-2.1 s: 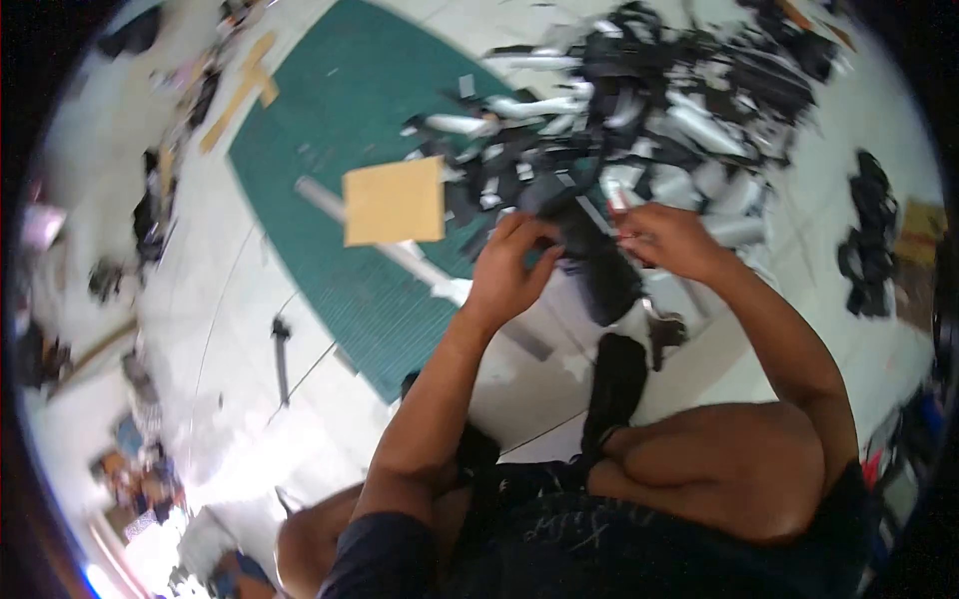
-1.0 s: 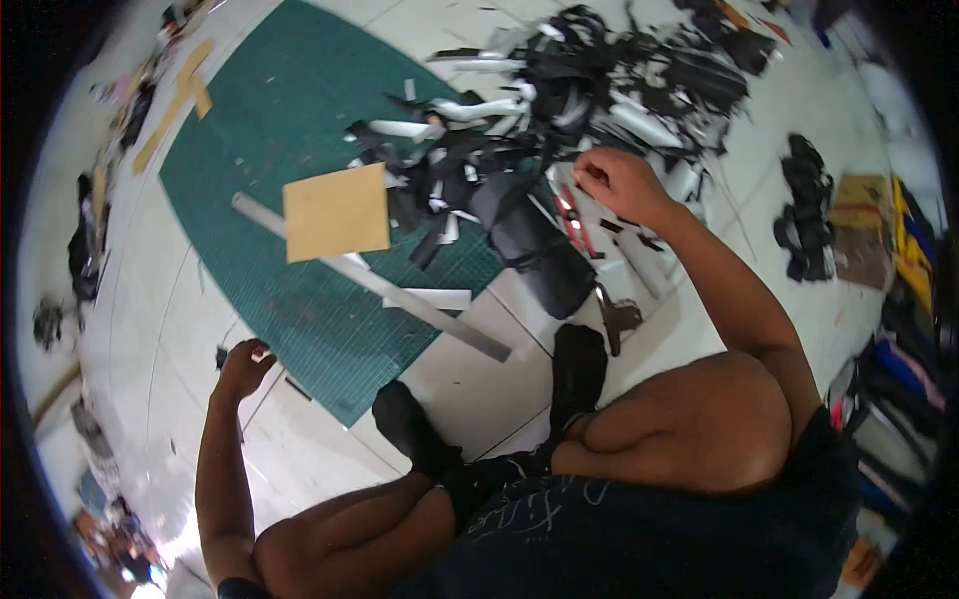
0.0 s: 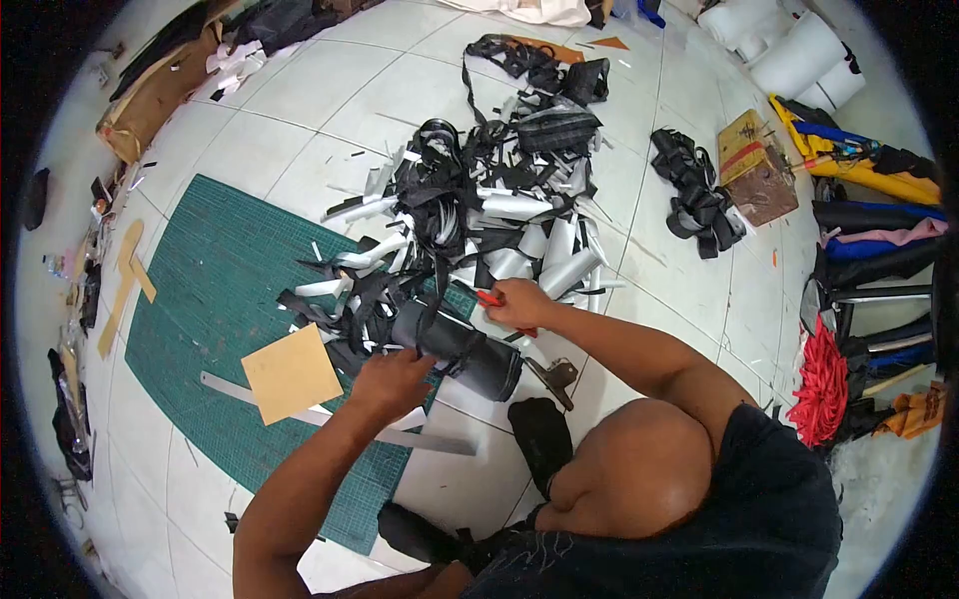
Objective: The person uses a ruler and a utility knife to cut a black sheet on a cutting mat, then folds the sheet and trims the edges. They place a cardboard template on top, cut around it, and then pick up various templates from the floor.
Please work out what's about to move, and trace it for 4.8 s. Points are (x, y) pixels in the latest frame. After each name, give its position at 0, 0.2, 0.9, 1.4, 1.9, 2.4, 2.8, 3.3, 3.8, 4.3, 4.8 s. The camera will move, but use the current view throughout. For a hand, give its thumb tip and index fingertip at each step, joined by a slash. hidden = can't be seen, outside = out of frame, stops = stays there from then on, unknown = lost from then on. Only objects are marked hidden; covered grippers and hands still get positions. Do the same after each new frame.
rolled black sheet: (458, 350) (458, 350) (458, 350) (458, 350) (458, 350) (458, 350) (452, 352) (510, 348) (708, 185) (696, 220) (696, 220)
red utility knife: (493, 301) (517, 299) (485, 393) (509, 245) (553, 251) (588, 256) (625, 299) stops
bunch of black scrap strips: (372, 317) (379, 319) (380, 284) (359, 304) (369, 302) stops
left hand: (424, 386)/(424, 367) (415, 374)/(412, 371) (375, 305)/(368, 302) (292, 359)/(280, 333) (252, 446)/(245, 430) (252, 469)/(242, 454) (254, 454)/(243, 437) (259, 455)/(248, 441) (261, 452)/(251, 438) (264, 446)/(253, 433) (282, 440)/(266, 423)
right hand: (486, 313)/(499, 300) (505, 295)/(510, 295) (492, 402)/(480, 387) (514, 263)/(524, 260) (599, 262)/(609, 259) (567, 275)/(581, 255) (434, 379)/(447, 305) (498, 355)/(491, 304) (726, 156)/(753, 162) (503, 337)/(498, 317) (474, 383)/(465, 363)

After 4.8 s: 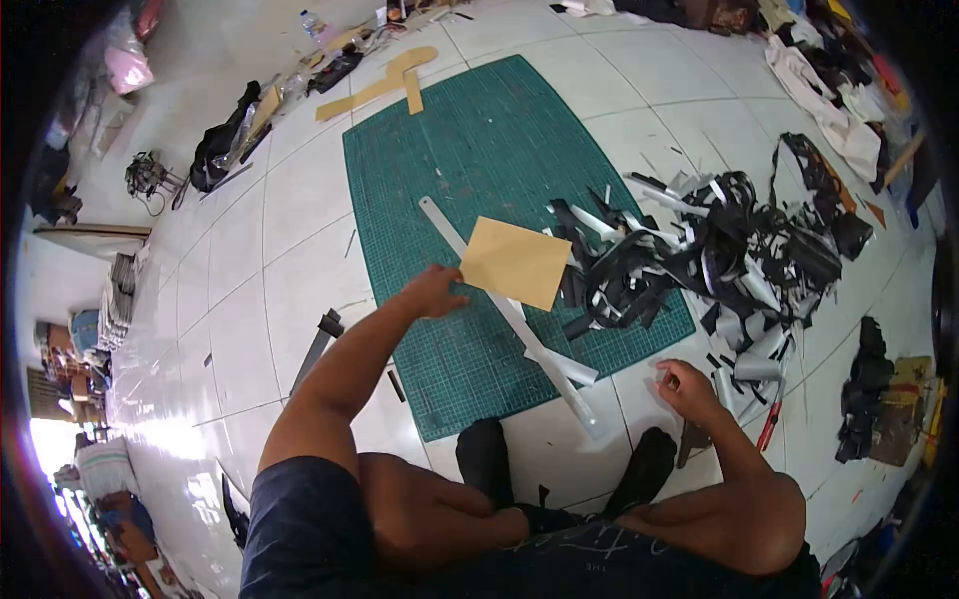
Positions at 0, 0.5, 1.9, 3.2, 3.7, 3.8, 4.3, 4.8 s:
rectangular cardboard template: (515, 262) (521, 263) (536, 291) (167, 234) (217, 89) (244, 85) (303, 83) (308, 81)
left hand: (466, 302)/(460, 279) (487, 289)/(470, 262) outside (104, 342)/(117, 363) (137, 220)/(144, 239) (138, 167)/(148, 181) (241, 45)/(251, 51) (241, 48)/(253, 51)
right hand: (657, 389)/(661, 369) (649, 399)/(651, 383) (538, 287)/(549, 275) (152, 210)/(174, 220) (203, 75)/(215, 81) (233, 66)/(246, 73) (289, 67)/(299, 76) (414, 67)/(444, 52)

